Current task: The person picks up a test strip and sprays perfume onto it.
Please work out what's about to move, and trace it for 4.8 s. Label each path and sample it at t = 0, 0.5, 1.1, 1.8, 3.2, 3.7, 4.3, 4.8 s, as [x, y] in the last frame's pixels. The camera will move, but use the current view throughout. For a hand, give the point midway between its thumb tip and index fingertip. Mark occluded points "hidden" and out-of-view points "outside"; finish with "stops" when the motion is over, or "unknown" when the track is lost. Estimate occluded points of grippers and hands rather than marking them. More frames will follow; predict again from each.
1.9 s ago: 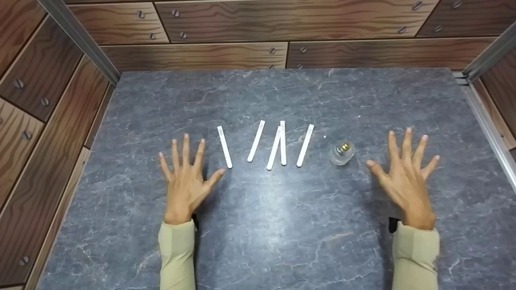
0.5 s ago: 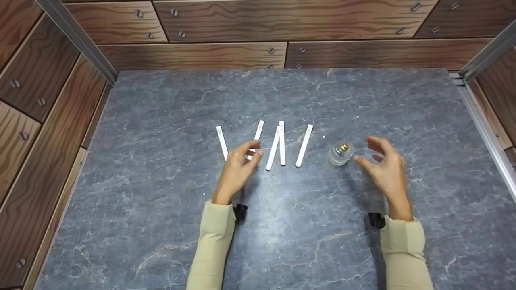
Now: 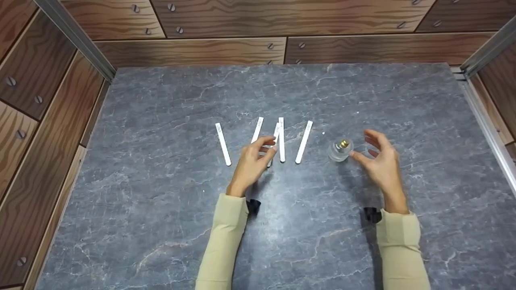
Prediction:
left hand: [283, 146] [295, 145] [303, 144] [305, 143] [305, 155] [303, 154] [305, 151] [306, 150]

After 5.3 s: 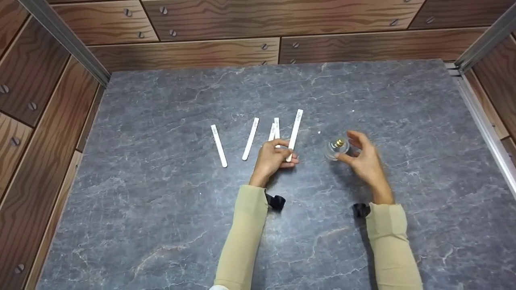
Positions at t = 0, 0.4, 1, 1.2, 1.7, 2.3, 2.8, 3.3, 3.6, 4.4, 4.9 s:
white paper test strip: [295, 135] [291, 137] [287, 139] [287, 139] [285, 140] [286, 141] [287, 142] [291, 144] [294, 146] [298, 147] [299, 147]
glass perfume bottle with gold sprayer: [337, 148] [338, 148] [337, 148] [337, 147] [340, 145] [343, 146] [344, 146] [349, 143] stops

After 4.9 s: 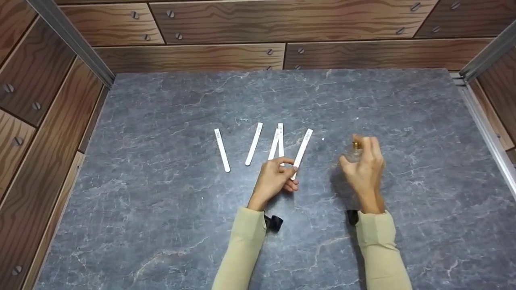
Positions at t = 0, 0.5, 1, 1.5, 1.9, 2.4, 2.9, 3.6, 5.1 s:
white paper test strip: [302, 153] [303, 154] [302, 154] [302, 153] [303, 153] [301, 152] [302, 152] [301, 151] [326, 119]
glass perfume bottle with gold sprayer: [356, 154] [359, 153] [357, 151] [355, 153] [355, 153] [354, 154] [354, 154] [358, 153] [366, 151]
left hand: [303, 170] [305, 170] [305, 170] [304, 169] [305, 169] [304, 169] [304, 168] [302, 168] [328, 136]

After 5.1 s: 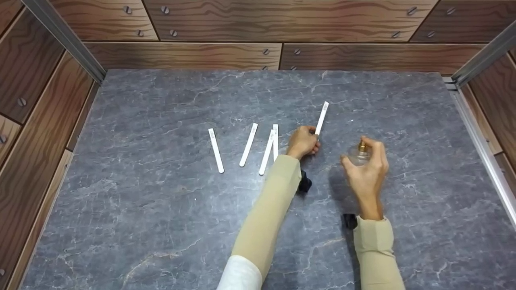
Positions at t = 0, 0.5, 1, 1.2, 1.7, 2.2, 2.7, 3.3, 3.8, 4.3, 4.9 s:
white paper test strip: [276, 146] [276, 146] [276, 146] [276, 146] [276, 146] [276, 146] [278, 150] [283, 148] [286, 150] [295, 150] [309, 149]
white paper test strip: [267, 152] [267, 152] [267, 152] [267, 152] [267, 152] [267, 152] [267, 152] [271, 143] [272, 143] [275, 145] [270, 152]
left hand: [323, 137] [316, 134] [297, 141] [289, 144] [284, 152] [279, 155] [280, 159] [279, 161] [280, 164] [286, 166] [298, 163]

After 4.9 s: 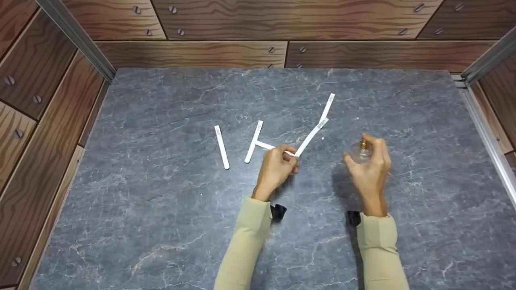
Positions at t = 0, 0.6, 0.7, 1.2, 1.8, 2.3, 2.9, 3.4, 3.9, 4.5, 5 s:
left hand: [303, 160] [305, 163] [305, 164] [308, 166] stops

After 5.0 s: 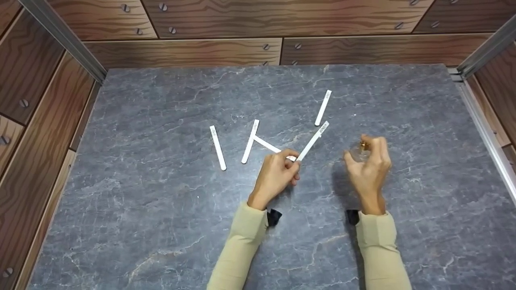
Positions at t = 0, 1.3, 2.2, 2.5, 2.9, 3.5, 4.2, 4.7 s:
white paper test strip: [311, 143] [312, 143] [308, 130] [306, 118] [303, 109] [305, 105] stops
left hand: [307, 163] [307, 164] [305, 150] [305, 140] [303, 131] [307, 124] [302, 120] [291, 126]

